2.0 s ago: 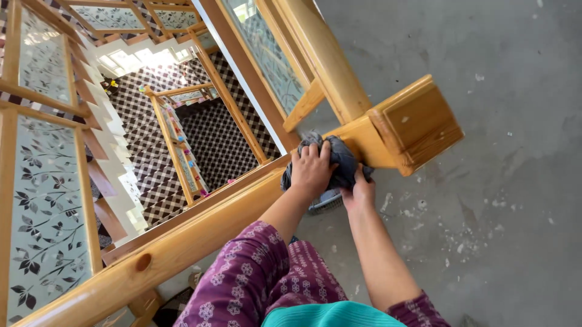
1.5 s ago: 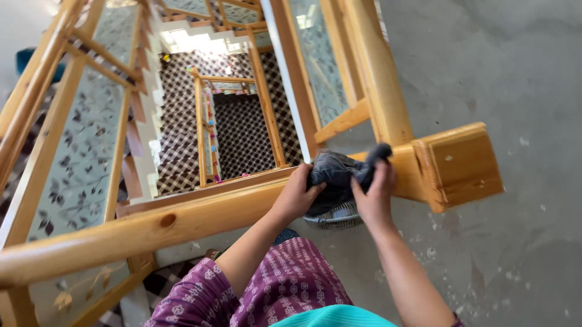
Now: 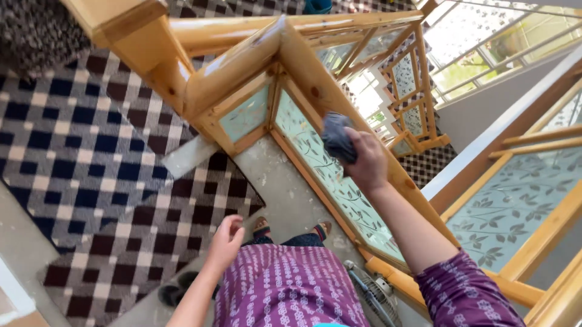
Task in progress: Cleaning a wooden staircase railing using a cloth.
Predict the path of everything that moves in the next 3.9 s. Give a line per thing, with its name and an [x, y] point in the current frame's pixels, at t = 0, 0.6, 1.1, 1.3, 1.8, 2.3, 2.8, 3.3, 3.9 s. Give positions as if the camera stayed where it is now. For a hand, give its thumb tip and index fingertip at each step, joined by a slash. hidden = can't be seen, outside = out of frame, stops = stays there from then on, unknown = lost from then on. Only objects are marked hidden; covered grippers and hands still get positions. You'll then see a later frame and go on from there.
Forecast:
gray cleaning cloth: [338, 137] [291, 107] [288, 113] [286, 105] [326, 152] [358, 199] [385, 235] [397, 254] [368, 268]
left hand: [242, 229]/[240, 220] [250, 226]/[245, 216] [234, 244]/[231, 237] [236, 243]/[233, 237] [253, 237]/[252, 232] [277, 235]/[277, 230] [285, 256]/[285, 252] [293, 289]/[291, 283] [317, 267]/[312, 253]
right hand: [337, 155]/[348, 129] [305, 101]/[311, 99] [301, 102]/[306, 96] [305, 102]/[306, 96] [338, 151]/[343, 137] [368, 208]/[379, 194] [394, 247]/[410, 233] [414, 256]/[425, 247] [412, 284]/[392, 264]

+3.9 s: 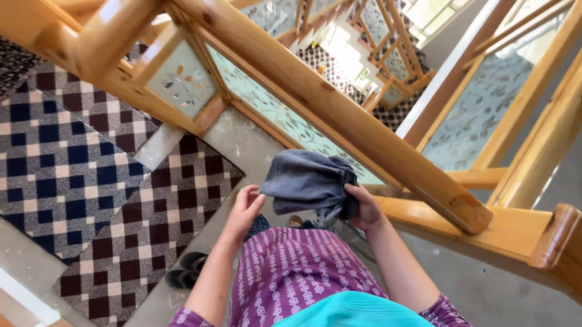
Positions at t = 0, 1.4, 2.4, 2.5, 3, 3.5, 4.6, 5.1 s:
gray cleaning cloth: [309, 184] [105, 31] [153, 14] [165, 9] [167, 13] [142, 46] outside outside
left hand: [260, 197]/[258, 188] [121, 61]/[76, 27] [150, 31]/outside [159, 25]/outside [159, 21]/outside [136, 49]/[105, 2] [150, 13]/outside outside
right hand: [347, 184]/[330, 174] [120, 19]/outside [178, 7]/[179, 11] outside/[177, 3] [180, 3]/[183, 13] [150, 45]/[177, 54] outside outside

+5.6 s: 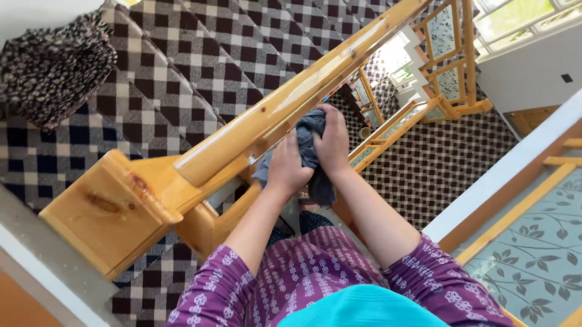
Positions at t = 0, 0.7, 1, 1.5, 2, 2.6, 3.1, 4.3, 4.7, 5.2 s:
gray cleaning cloth: [307, 144] [220, 228] [210, 231] [207, 262] [119, 285] [75, 179] [115, 258] outside outside outside
left hand: [307, 161]/[295, 128] [217, 255]/[207, 232] [190, 272]/[184, 253] [185, 277]/[179, 259] [120, 311]/[76, 281] [109, 196]/[68, 170] [144, 277]/[116, 257] outside outside outside
right hand: [315, 130]/[324, 108] [222, 203]/[216, 182] [217, 200]/[215, 180] [230, 254]/[220, 238] [148, 289]/[131, 252] [77, 188]/[48, 173] [148, 262]/[117, 257] [170, 291]/[166, 281] [110, 326]/[106, 312] [77, 318]/[79, 302]

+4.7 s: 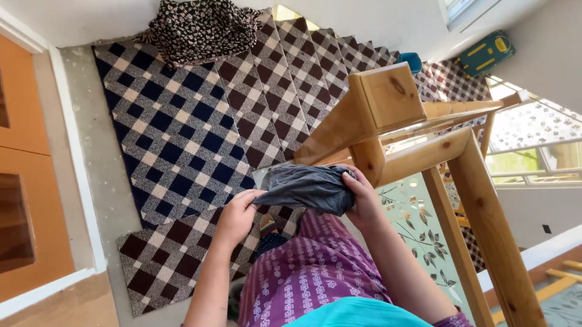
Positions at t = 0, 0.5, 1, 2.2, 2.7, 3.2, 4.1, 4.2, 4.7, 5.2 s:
gray cleaning cloth: [307, 188] [289, 177] [266, 89] outside outside outside [423, 65] [417, 72] [412, 117] [380, 121]
left hand: [258, 201]/[264, 192] [238, 194]/[244, 183] [260, 91]/[238, 60] outside outside outside [420, 50]/[430, 67] [420, 52]/[427, 75] [408, 121]/[427, 132] [371, 150]/[374, 160]
right hand: [347, 173]/[337, 167] [321, 159]/[314, 152] [292, 71]/[281, 71] outside outside [430, 6]/[464, 24] [422, 72]/[417, 88] [412, 83]/[406, 95] [423, 62]/[427, 72] [407, 81]/[412, 82]

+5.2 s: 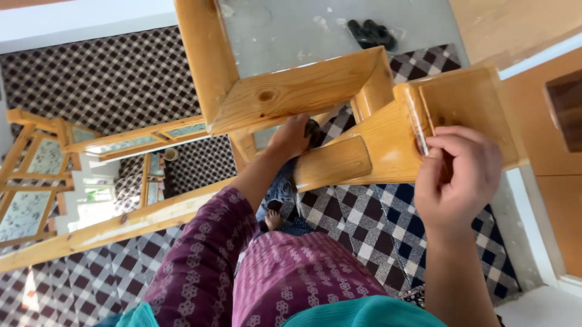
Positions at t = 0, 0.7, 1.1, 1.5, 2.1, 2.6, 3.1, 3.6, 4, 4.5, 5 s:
gray cleaning cloth: [284, 180] [268, 138] [264, 168] [260, 155] [270, 161] [337, 133] [323, 186] [319, 205] [343, 169] [338, 166] [314, 171]
left hand: [309, 133]/[306, 119] [326, 105]/[321, 89] [286, 109]/[281, 93] [323, 139]/[331, 111] [352, 126]/[353, 102] [337, 146]/[348, 130] [323, 190]/[310, 120] [300, 155]/[285, 131] [352, 168]/[334, 118] [369, 162]/[361, 114] [337, 166]/[331, 130]
right hand: [437, 146]/[433, 142] [448, 151]/[434, 148] [447, 150]/[435, 150] [447, 150]/[433, 149] [446, 150]/[431, 148] [437, 153]/[432, 144] [287, 244]/[325, 188] [350, 218]/[370, 200] [366, 187]/[367, 187] [354, 176]/[367, 177] [319, 180]/[327, 181]

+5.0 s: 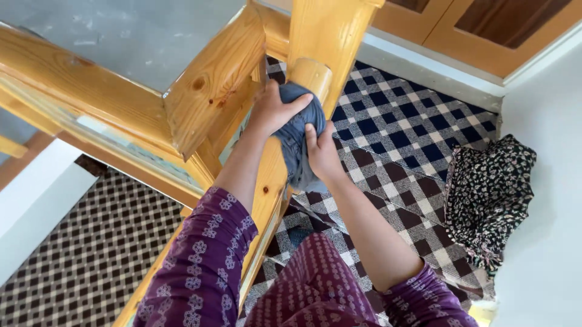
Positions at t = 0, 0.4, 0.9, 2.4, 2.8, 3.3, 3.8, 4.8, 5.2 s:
gray cleaning cloth: [298, 127] [289, 151] [281, 168] [239, 260] [237, 258] [235, 257] [217, 286] [208, 316] outside
left hand: [310, 98]/[279, 88] [297, 130]/[261, 114] [286, 150]/[254, 135] [236, 248]/[214, 233] [237, 247]/[215, 234] [229, 253]/[209, 233] [207, 287]/[193, 264] [199, 325]/[188, 300] outside/[182, 319]
right hand: [309, 126]/[315, 126] [298, 153]/[305, 149] [290, 170]/[298, 161] [242, 267]/[256, 258] [242, 266]/[258, 257] [240, 264]/[254, 253] [222, 291]/[238, 275] [207, 319]/[235, 305] outside

